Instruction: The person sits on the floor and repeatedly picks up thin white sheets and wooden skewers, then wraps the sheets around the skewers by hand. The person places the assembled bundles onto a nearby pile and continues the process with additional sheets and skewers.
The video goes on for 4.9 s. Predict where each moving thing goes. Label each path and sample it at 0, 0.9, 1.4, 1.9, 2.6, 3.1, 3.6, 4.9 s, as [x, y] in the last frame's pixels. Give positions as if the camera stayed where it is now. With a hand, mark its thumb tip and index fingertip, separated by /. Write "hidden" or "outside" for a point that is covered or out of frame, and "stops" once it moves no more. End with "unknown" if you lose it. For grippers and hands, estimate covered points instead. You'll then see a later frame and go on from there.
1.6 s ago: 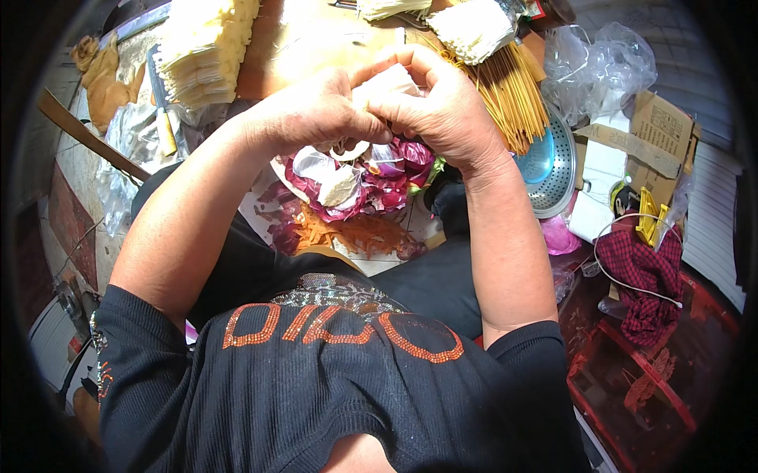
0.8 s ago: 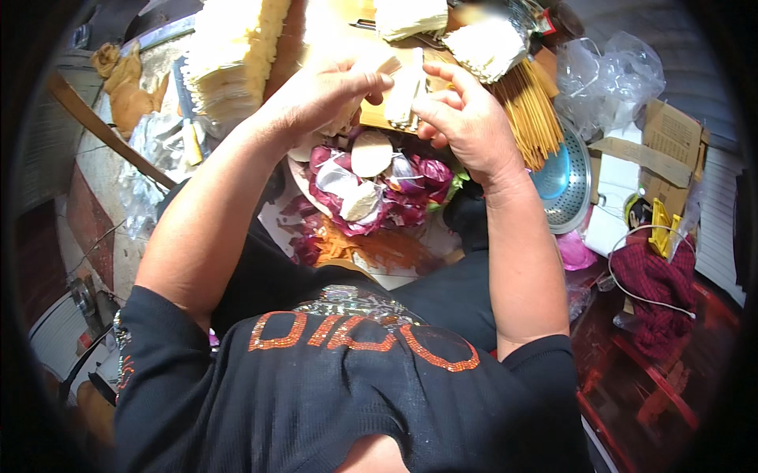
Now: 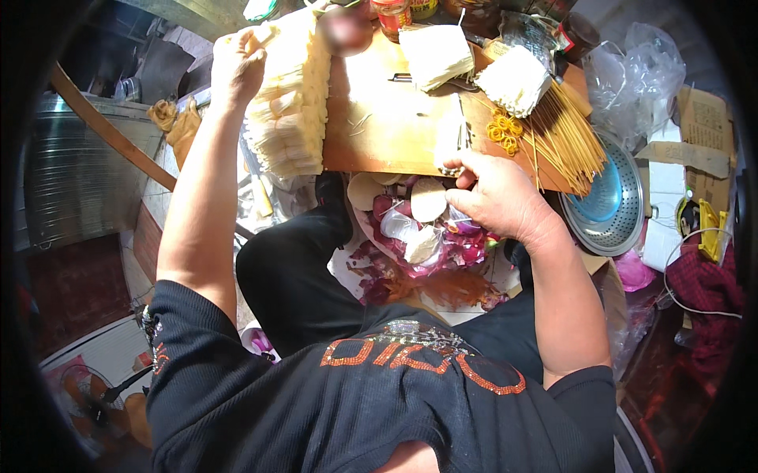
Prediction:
thick stack of cut white sheets: [436, 53] [436, 53] [436, 53] [446, 57] [385, 157] [405, 152] [408, 153] [411, 146]
left hand: [256, 48]/[260, 31] [288, 30]/[285, 27] [441, 61]/[434, 16] [445, 71]/[440, 24] [394, 138]/[386, 138] [410, 139]/[363, 113] [404, 148]/[390, 112] [399, 138]/[384, 109]
right hand: [456, 197]/[453, 168] [442, 225]/[437, 220] [436, 237]/[433, 228] [433, 254]/[432, 249] [436, 246]/[429, 227] [452, 215]/[449, 211] [430, 172]/[445, 159] [442, 157]/[451, 159]

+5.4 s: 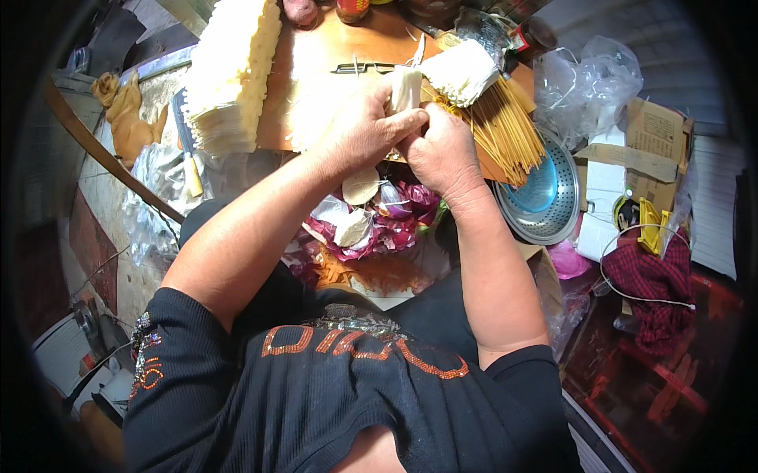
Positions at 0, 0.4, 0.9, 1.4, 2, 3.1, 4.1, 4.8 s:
handful of fringed white sheets: [405, 95] [418, 92] [422, 112] [425, 108] [405, 127] [406, 143] [332, 77] [325, 75]
left hand: [428, 113]/[419, 103] [405, 107]/[420, 95] [415, 122]/[425, 112] [412, 118]/[418, 99] [401, 147]/[416, 80] [428, 163]/[422, 168] [353, 50]/[355, 59] [345, 46]/[349, 59]
right hand: [395, 125]/[413, 124] [440, 105]/[453, 88] [433, 108]/[429, 103] [419, 104]/[421, 94] [415, 125]/[417, 113] [410, 137]/[410, 125] [405, 125]/[420, 125] [405, 99]/[415, 109]

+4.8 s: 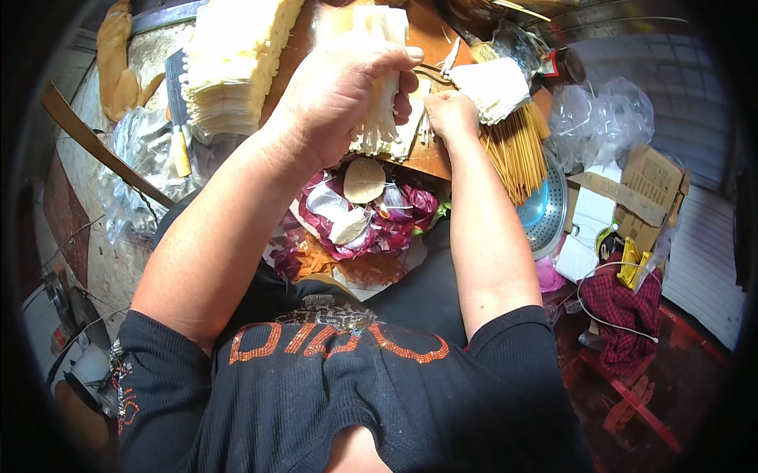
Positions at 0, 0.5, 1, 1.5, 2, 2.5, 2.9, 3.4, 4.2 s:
handful of fringed white sheets: [379, 77] [378, 76] [383, 86] [440, 144] [449, 142] [450, 139] [440, 138] [446, 153] [447, 153]
left hand: [414, 52]/[411, 65] [413, 57]/[405, 63] [404, 79]/[405, 76] [451, 150]/[464, 139] [462, 143]/[473, 135] [485, 123]/[483, 129] [478, 122]/[471, 136] [487, 130]/[476, 146] [477, 138]/[470, 151]
right hand: [426, 100]/[432, 112] [424, 99]/[435, 108] [441, 92]/[446, 108] [454, 137]/[450, 133] [475, 135]/[463, 136] [459, 139]/[461, 131] [460, 149]/[455, 135] [476, 142]/[474, 135] [487, 135]/[479, 144]

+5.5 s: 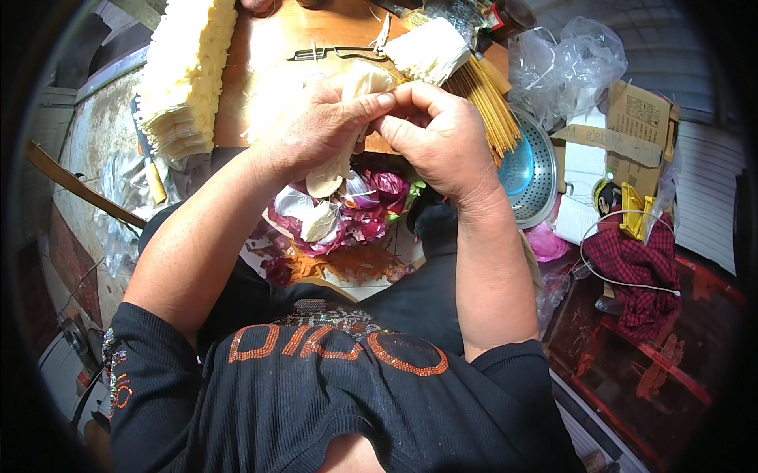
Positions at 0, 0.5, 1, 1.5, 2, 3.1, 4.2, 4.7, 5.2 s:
handful of fringed white sheets: [362, 101] [364, 116] [367, 121] [366, 121] [369, 117] [374, 129] [377, 129] stops
left hand: [391, 95]/[392, 105] [390, 98]/[389, 124] [398, 101]/[404, 115] [398, 109]/[394, 122] [399, 129]/[395, 133] [404, 153]/[409, 139] [398, 158]/[402, 146] [399, 159]/[403, 143] [408, 155]/[410, 141]
right hand: [384, 121]/[384, 110] [393, 110]/[394, 109] [394, 107]/[398, 112] [402, 107]/[403, 108] [390, 101]/[399, 96] [383, 115]/[391, 106] [384, 120]/[391, 111] stops

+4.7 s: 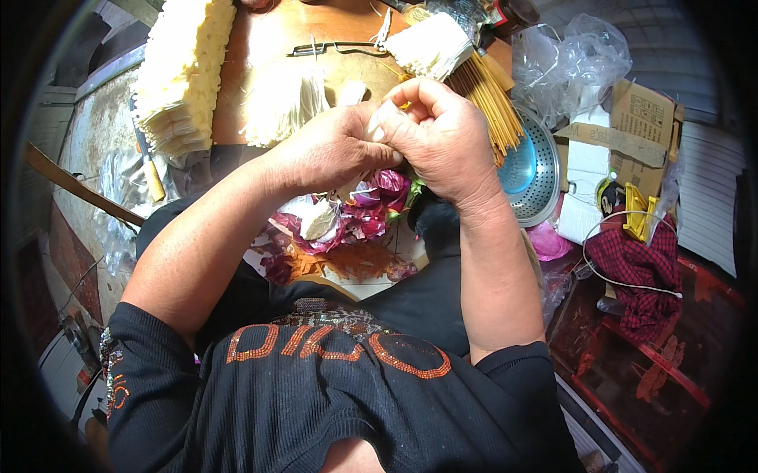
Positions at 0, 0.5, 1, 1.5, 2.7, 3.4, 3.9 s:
handful of fringed white sheets: [378, 125] [383, 124] [390, 123] [383, 128] [403, 130] [407, 135] [409, 138]
left hand: [399, 156]/[403, 140] [408, 153]/[411, 138] [413, 152]/[418, 137] [412, 149]/[414, 137] [408, 160]/[413, 150] [408, 165]/[409, 157] [413, 167]/[411, 162]
right hand: [381, 118]/[393, 111] [385, 118]/[396, 111] [390, 111]/[394, 107] [393, 118]/[390, 111] [399, 124]/[402, 117] [402, 131]/[405, 122] [403, 137]/[408, 128]

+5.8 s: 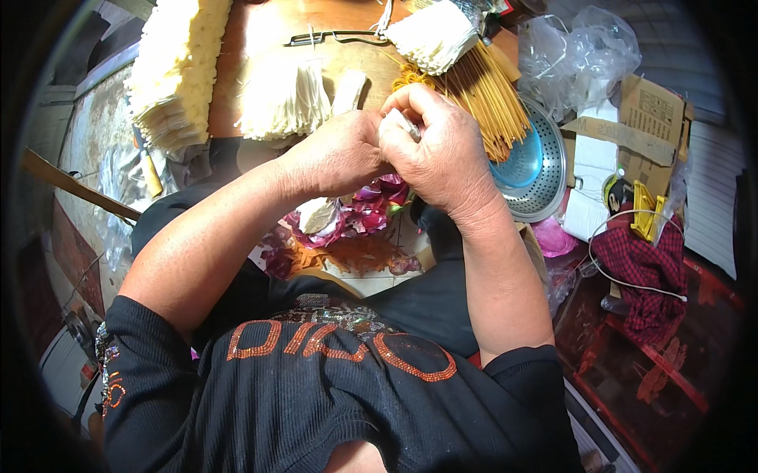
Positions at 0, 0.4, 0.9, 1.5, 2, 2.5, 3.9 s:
handful of fringed white sheets: [400, 124] [397, 123] [399, 124] [392, 123] [386, 122] [369, 130] [326, 90]
left hand: [405, 156]/[405, 154] [402, 154]/[403, 152] [396, 159]/[401, 152] [394, 157]/[397, 149] [398, 157]/[399, 150] [379, 165]/[382, 154] [353, 83]/[347, 101]
right hand: [395, 124]/[397, 115] [389, 123]/[392, 115] [390, 125]/[393, 116] [381, 123]/[387, 114] [377, 125]/[382, 117] [369, 126]/[374, 123] [414, 102]/[419, 95]

